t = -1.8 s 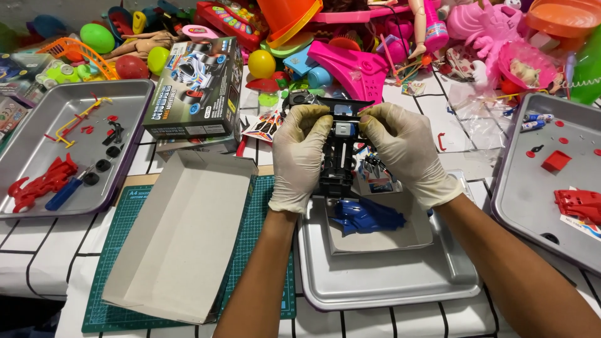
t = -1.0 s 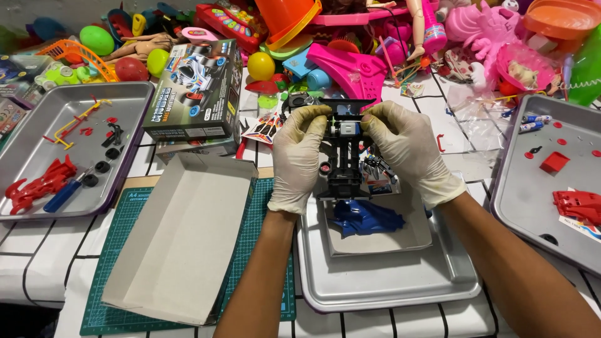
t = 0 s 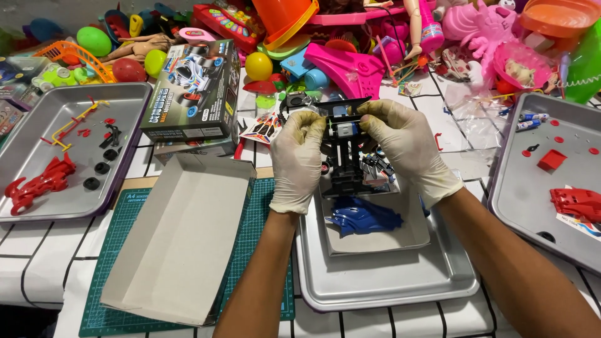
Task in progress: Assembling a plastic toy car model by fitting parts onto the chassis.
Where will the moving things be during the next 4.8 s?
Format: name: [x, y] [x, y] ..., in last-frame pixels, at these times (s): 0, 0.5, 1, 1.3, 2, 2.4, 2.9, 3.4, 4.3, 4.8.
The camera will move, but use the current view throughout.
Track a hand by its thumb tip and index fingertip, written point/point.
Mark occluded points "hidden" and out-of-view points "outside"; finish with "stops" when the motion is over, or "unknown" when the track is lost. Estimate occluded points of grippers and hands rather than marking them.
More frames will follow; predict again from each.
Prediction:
left hand: [324, 121]/[323, 122] [322, 120]/[319, 121] [325, 114]/[320, 114] [326, 116]/[323, 113] [324, 115]/[321, 112] [320, 118]/[318, 113] [320, 118]/[320, 122] [321, 119]/[319, 118] [338, 123]/[336, 123] [352, 130]/[349, 116]
right hand: [355, 117]/[356, 111] [352, 125]/[355, 111] [354, 122]/[360, 104] [354, 118]/[364, 101] [355, 118]/[364, 105] [353, 119]/[364, 105] [354, 117]/[363, 104] [353, 116]/[361, 102] [359, 113]/[368, 99] [367, 107]/[369, 110]

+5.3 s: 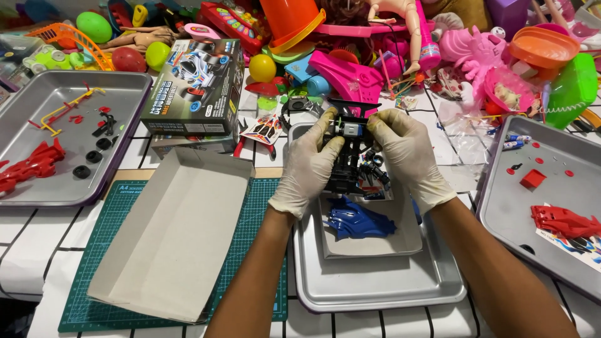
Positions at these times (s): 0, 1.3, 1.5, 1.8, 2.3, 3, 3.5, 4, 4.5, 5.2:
black toy car chassis: [348, 147] [346, 147] [345, 145] [345, 147] [346, 146] [343, 147] [341, 152] [341, 153] [341, 152] [334, 142]
left hand: [340, 139]/[333, 111] [341, 136]/[333, 104] [342, 136]/[334, 104] [340, 136]/[332, 102] [339, 134]/[334, 105] [338, 131]/[333, 106] [332, 122]/[333, 121] [335, 125]/[334, 125] [341, 130]/[333, 119] [332, 123]/[321, 106]
right hand: [370, 118]/[371, 123] [366, 119]/[368, 123] [368, 114]/[367, 122] [362, 121]/[364, 123] [363, 120]/[366, 121] [364, 122]/[366, 123] [358, 125]/[360, 124] [361, 123]/[362, 128] [363, 121]/[363, 127] [357, 163]/[358, 158]

